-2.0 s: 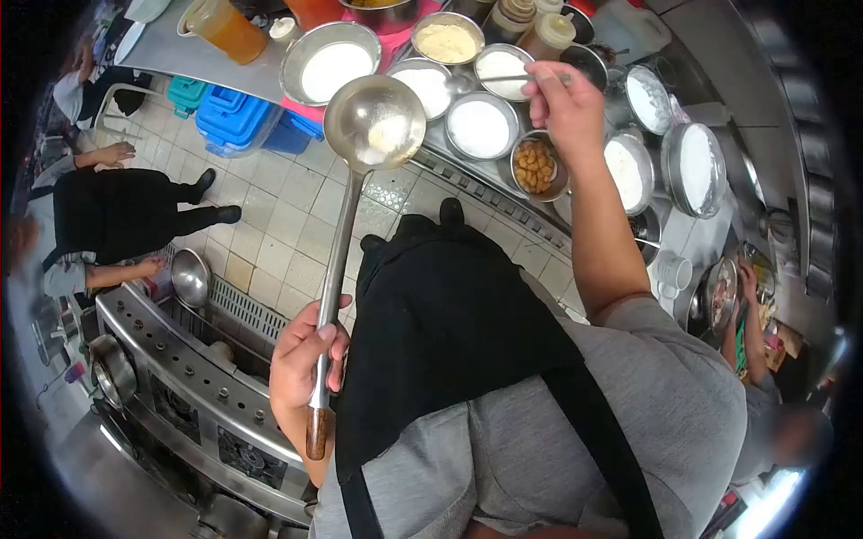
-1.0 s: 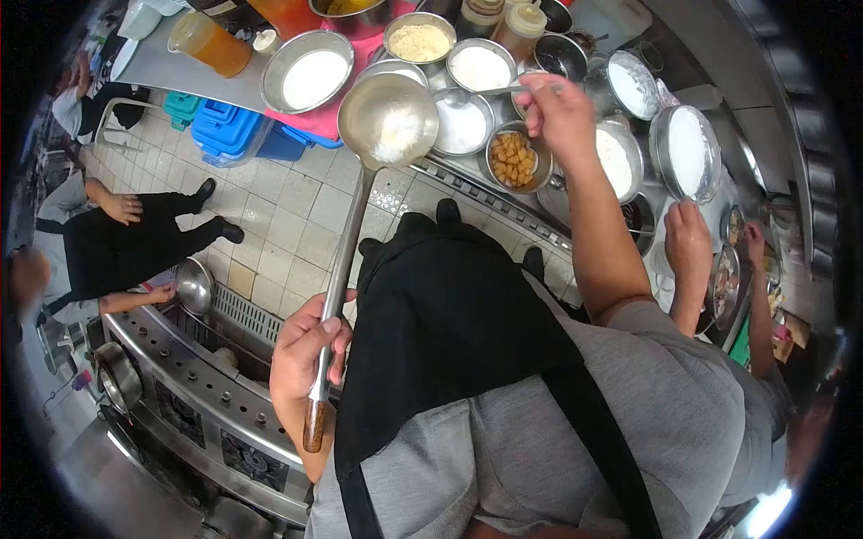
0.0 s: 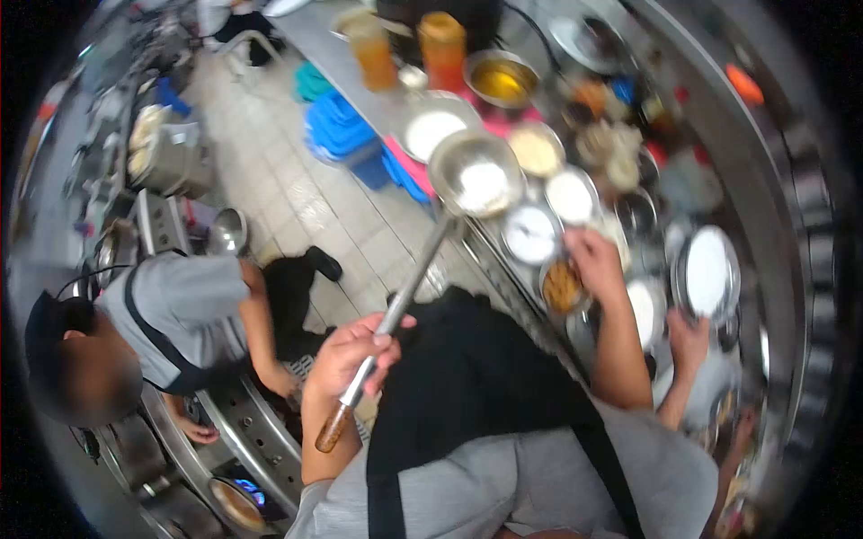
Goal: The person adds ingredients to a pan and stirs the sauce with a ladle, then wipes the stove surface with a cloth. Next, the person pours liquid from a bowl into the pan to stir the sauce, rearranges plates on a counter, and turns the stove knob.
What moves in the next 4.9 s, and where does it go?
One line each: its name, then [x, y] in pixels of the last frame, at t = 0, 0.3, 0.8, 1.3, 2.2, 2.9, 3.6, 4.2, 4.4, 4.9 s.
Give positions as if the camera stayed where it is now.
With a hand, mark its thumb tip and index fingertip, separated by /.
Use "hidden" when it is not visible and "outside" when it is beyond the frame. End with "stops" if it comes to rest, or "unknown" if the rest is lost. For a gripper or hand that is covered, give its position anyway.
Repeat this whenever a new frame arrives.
steel ladle with wooden grip: [431, 245] [291, 193] [170, 309] [174, 452] [196, 471] [207, 483] [197, 485] [191, 478] [198, 472] [214, 493]
small metal spoon: [542, 234] [508, 240] hidden hidden hidden hidden hidden hidden hidden hidden
small steel bowl: hidden hidden [250, 528] [250, 528] [250, 528] [255, 524] [209, 493] [209, 508] [220, 516] [223, 520]
left hand: [384, 336]/[410, 323] [313, 254]/[330, 233] [206, 305]/[209, 289] [269, 456]/[270, 452] [304, 535]/[306, 532] [267, 527]/[271, 527] [223, 503]/[223, 505] [223, 511]/[226, 514] [235, 517]/[239, 520] [235, 522]/[239, 525]
right hand: [569, 238]/[567, 239] [513, 224]/[509, 214] [210, 325]/[215, 324] [186, 432]/[190, 431] [204, 451]/[205, 450] [211, 476]/[215, 470] [194, 469]/[200, 470] [194, 464]/[197, 464] [211, 468]/[212, 465] [217, 482]/[220, 484]

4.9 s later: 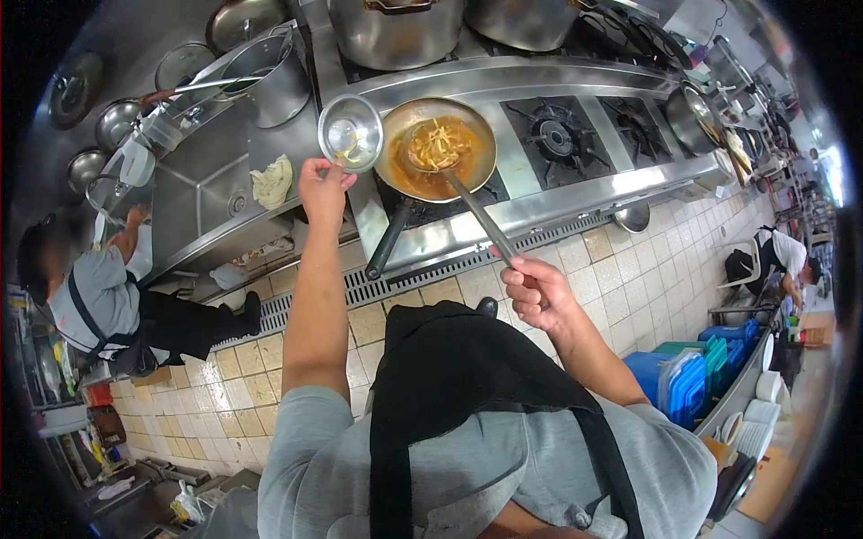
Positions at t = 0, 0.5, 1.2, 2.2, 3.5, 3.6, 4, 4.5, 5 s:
steel ladle with wooden grip: [469, 202] [497, 187] [499, 160] [491, 187] [459, 189] [470, 180] [495, 151] [497, 163] [475, 183]
small steel bowl: [349, 132] [365, 126] [420, 133] [357, 109] [300, 163] [297, 169] [281, 255] [376, 395] outside
left hand: [342, 159]/[333, 164] [355, 153]/[346, 158] [398, 143]/[389, 142] [342, 139]/[332, 143] [293, 182]/[290, 184] [292, 190]/[288, 192] [279, 288]/[276, 287] [386, 410]/[384, 411] outside
right hand: [517, 261]/[503, 252] [551, 253]/[536, 243] [546, 262]/[536, 228] [546, 247]/[525, 239] [506, 262]/[495, 243] [507, 270]/[503, 242] [527, 270]/[533, 234] [534, 220]/[531, 214] [503, 213]/[510, 221]

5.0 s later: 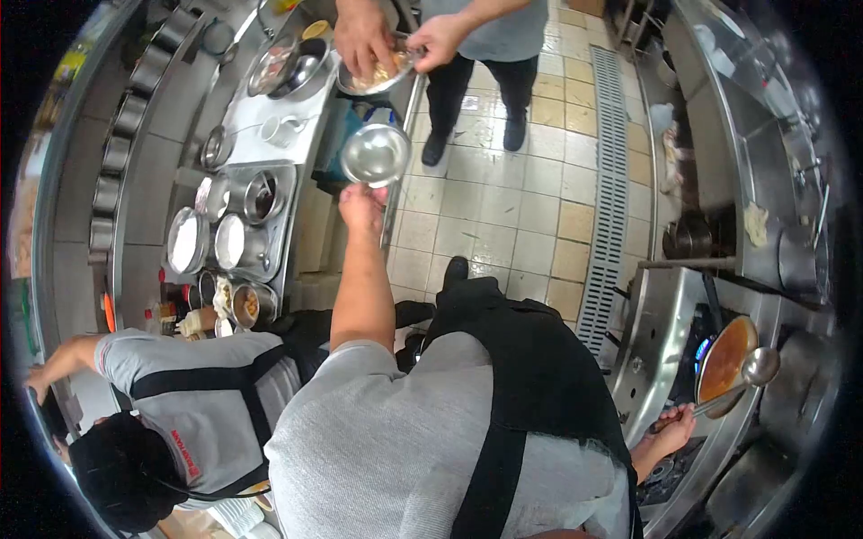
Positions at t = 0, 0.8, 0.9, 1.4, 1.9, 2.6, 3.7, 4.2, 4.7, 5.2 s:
steel ladle with wooden grip: [728, 393] [718, 389] [725, 381] [709, 399] [707, 393] [741, 381] [726, 371] [739, 338] [740, 366] [714, 349]
small steel bowl: [375, 155] [220, 195] hidden hidden hidden hidden hidden hidden hidden hidden
pale yellow cloth: [755, 224] [755, 224] [755, 224] [755, 224] [755, 224] [760, 239] [757, 247] stops
left hand: [363, 182]/[364, 179] [258, 172]/[251, 171] [283, 173]/[275, 169] [454, 261]/[453, 260] [627, 173]/[628, 171] [749, 250]/[758, 240] [743, 250]/[754, 250] [740, 248]/[751, 254] unknown
right hand: [696, 405]/[687, 408] [685, 386]/[676, 390] [687, 390]/[677, 396] [669, 416]/[674, 415] [687, 403]/[685, 397] [697, 349]/[711, 377] [700, 326]/[702, 352] [731, 311]/[725, 305] [716, 296]/[717, 332] [689, 310]/[695, 337]

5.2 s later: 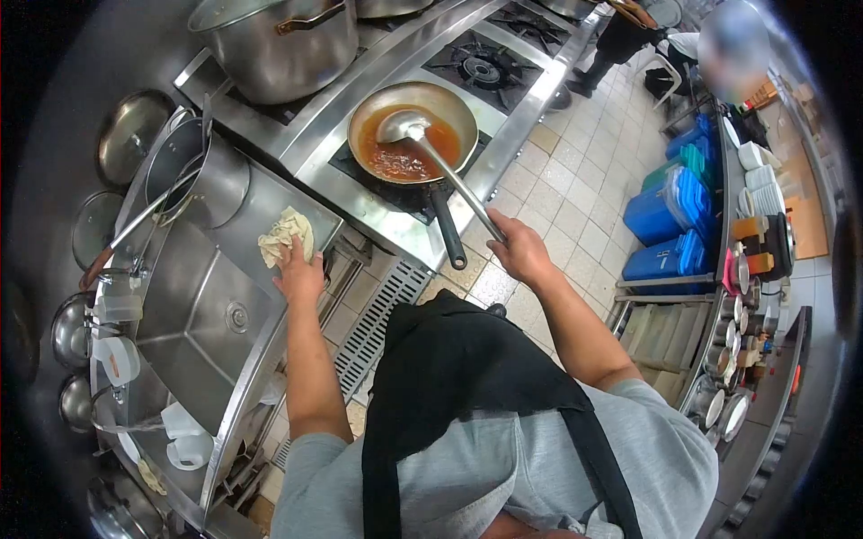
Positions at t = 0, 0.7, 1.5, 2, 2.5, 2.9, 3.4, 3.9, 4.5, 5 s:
pale yellow cloth: [286, 237] [298, 240] [306, 242] [523, 130] [444, 101] [443, 88] [484, 106] [532, 96] [450, 224] [519, 117]
left hand: [318, 256]/[294, 236] [293, 220]/[272, 202] [310, 231]/[300, 218] [544, 124]/[539, 111] [470, 105]/[451, 98] [483, 80]/[452, 86] [538, 104]/[509, 103] [562, 102]/[555, 94] [465, 237]/[447, 227] [545, 114]/[542, 102]
right hand: [494, 246]/[493, 213] [698, 456]/[693, 443] [713, 289]/[732, 234] [713, 274]/[718, 244] [701, 196]/[701, 176] [689, 217]/[691, 208] [669, 140]/[663, 127] [654, 124]/[644, 112] [625, 139]/[613, 130] [634, 154]/[626, 148]

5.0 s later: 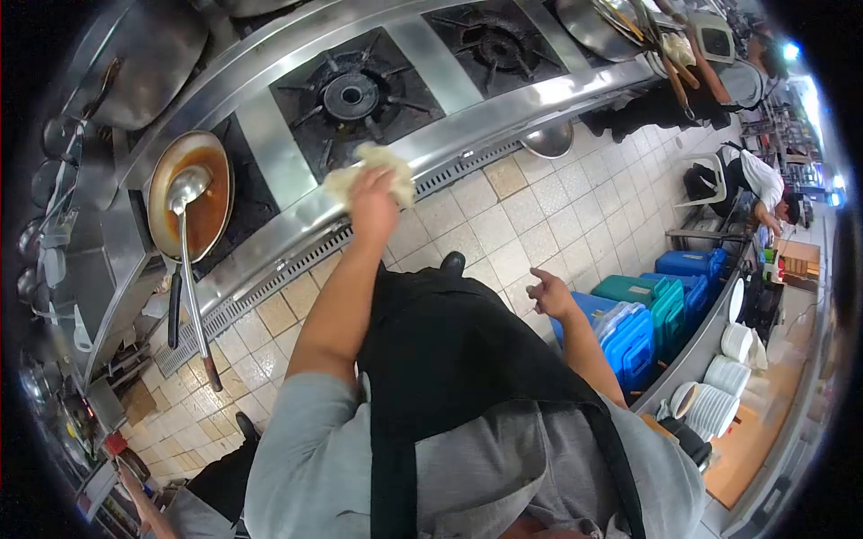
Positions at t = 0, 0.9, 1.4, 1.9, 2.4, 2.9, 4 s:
pale yellow cloth: [369, 177] [460, 90] stops
steel bowl of white liquid: [593, 481] [593, 481] [593, 481] [593, 481] [595, 477] [576, 460] [117, 297]
left hand: [384, 193]/[389, 173] [339, 376]/[331, 379] [308, 351]/[306, 346] [296, 330]/[300, 324] [339, 382]/[337, 374] [299, 403]/[296, 394] [244, 429]/[245, 423]
right hand: [529, 290]/[532, 273] [561, 259]/[563, 265] [492, 335]/[492, 330] [549, 417]/[548, 414] [584, 477]/[579, 462] [553, 464]/[558, 453] [142, 308]/[148, 302]

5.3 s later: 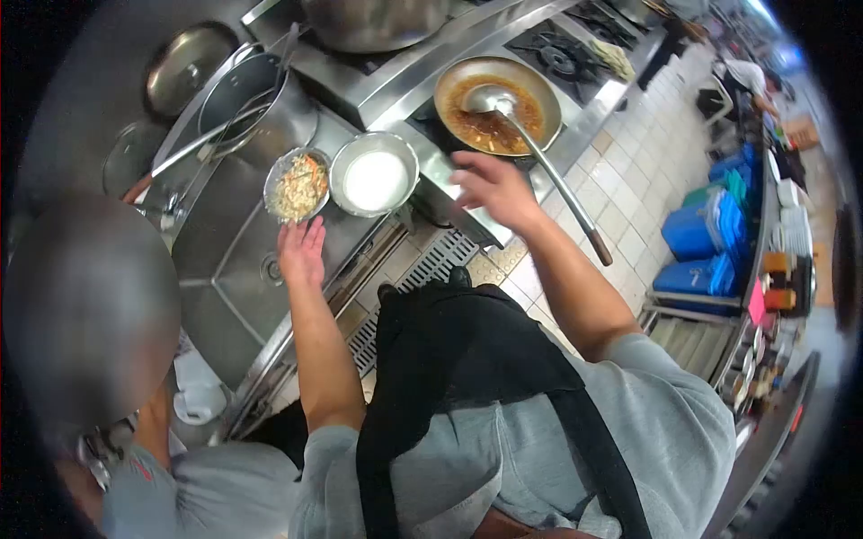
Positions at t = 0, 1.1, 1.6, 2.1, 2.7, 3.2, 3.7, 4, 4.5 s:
black serving spoon: [285, 61] [285, 61] [285, 61] [285, 61] [285, 61] [285, 61] [236, 95] [217, 103] [598, 102]

